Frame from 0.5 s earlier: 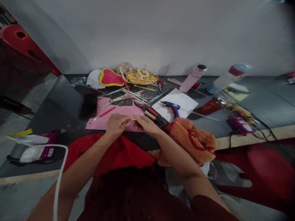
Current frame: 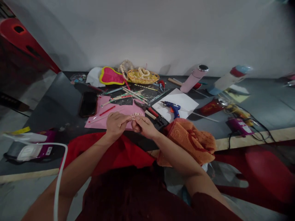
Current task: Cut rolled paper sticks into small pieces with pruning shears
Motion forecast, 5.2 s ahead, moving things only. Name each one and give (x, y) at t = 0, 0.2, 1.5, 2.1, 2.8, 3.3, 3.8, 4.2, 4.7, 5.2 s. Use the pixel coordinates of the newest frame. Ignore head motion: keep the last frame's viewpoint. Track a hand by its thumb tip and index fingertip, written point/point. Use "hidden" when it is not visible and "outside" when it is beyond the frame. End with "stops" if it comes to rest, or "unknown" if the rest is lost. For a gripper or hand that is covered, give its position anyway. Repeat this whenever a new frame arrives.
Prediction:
red-handled pruning shears: (150, 111) (150, 111) (158, 97) (149, 106) (134, 113) stops
short rolled paper stick: (131, 118) (132, 118) (125, 113) (120, 112) (121, 112) (121, 112) (122, 112) (121, 114) stops
left hand: (130, 119)/(132, 118) (130, 119)/(132, 118) (124, 114)/(126, 114) (122, 112)/(123, 110) (122, 112)/(123, 112) (123, 113)/(125, 114) (123, 113)/(124, 116) (124, 115)/(126, 117) (122, 115)/(124, 120) (123, 115)/(124, 120)
right hand: (136, 117)/(135, 126) (136, 115)/(135, 125) (163, 100)/(156, 100) (144, 115)/(143, 109) (137, 122)/(135, 115) (137, 122)/(135, 115) (138, 121)/(138, 108) (139, 121)/(137, 108) (138, 120)/(136, 108) (138, 120)/(136, 110)

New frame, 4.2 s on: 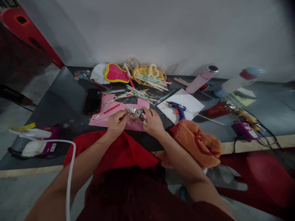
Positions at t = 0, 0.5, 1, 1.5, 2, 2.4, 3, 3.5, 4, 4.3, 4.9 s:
left hand: (130, 114)/(131, 116) (129, 114)/(130, 119) (129, 114)/(130, 120) (130, 115)/(133, 118) (130, 115)/(132, 119) (130, 115)/(131, 120) (132, 116)/(132, 121) (132, 116)/(132, 123) (132, 116)/(134, 121) stops

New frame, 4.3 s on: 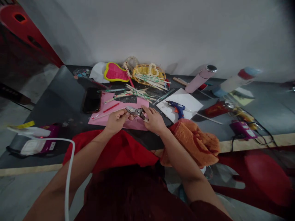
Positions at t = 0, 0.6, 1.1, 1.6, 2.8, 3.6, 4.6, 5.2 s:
red-handled pruning shears: (140, 112) (141, 114) (148, 108) (155, 106) (157, 109) stops
short rolled paper stick: (128, 113) (128, 115) (123, 106) (131, 112) (136, 118) (135, 115) (131, 114) (130, 114)
left hand: (130, 113)/(132, 118) (132, 114)/(132, 119) (125, 107)/(126, 111) (132, 114)/(132, 114) (135, 120)/(136, 119) (134, 118)/(134, 115) (133, 117)/(133, 112) (131, 114)/(133, 107)
right hand: (143, 118)/(141, 106) (146, 119)/(141, 109) (149, 114)/(148, 102) (152, 108)/(154, 104) (142, 113)/(139, 125) (140, 117)/(139, 113) (146, 113)/(144, 110) (144, 114)/(141, 111)

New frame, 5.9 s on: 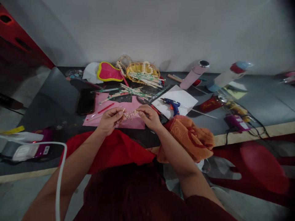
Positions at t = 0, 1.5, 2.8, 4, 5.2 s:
red-handled pruning shears: (151, 107) (151, 107) (150, 107) (151, 99) (132, 110)
left hand: (124, 112)/(126, 112) (130, 118)/(130, 114) (121, 110)/(124, 107) (121, 110)/(124, 107) (123, 111)/(124, 112)
right hand: (139, 113)/(136, 111) (131, 126)/(125, 116) (150, 110)/(153, 109) (153, 106)/(152, 105) (137, 119)/(134, 112)

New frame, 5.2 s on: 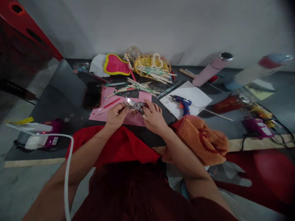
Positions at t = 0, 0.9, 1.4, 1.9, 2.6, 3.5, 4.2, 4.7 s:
left hand: (130, 107)/(131, 108) (130, 110)/(134, 111) (131, 110)/(133, 113) (130, 111)/(134, 115) (132, 110)/(134, 111) (132, 111)/(135, 115) (132, 112)/(134, 118) (130, 110)/(132, 110)
right hand: (144, 117)/(141, 109) (143, 116)/(142, 102) (144, 116)/(142, 103) (142, 116)/(142, 100) stops

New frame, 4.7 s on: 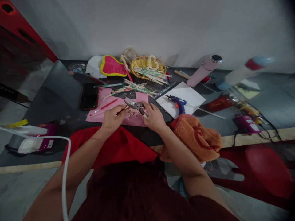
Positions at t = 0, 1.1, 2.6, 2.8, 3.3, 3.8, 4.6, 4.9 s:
left hand: (128, 110)/(130, 110) (129, 111)/(132, 114) (127, 108)/(129, 110) (127, 108)/(129, 110) (130, 110)/(131, 112) (130, 111)/(132, 113) (130, 112)/(132, 117) (129, 111)/(131, 117)
right hand: (144, 115)/(141, 102) (144, 114)/(141, 100) (144, 114)/(142, 106) (143, 113)/(142, 113) (145, 115)/(140, 109) (142, 114)/(139, 109) (143, 115)/(141, 102) (144, 115)/(142, 103)

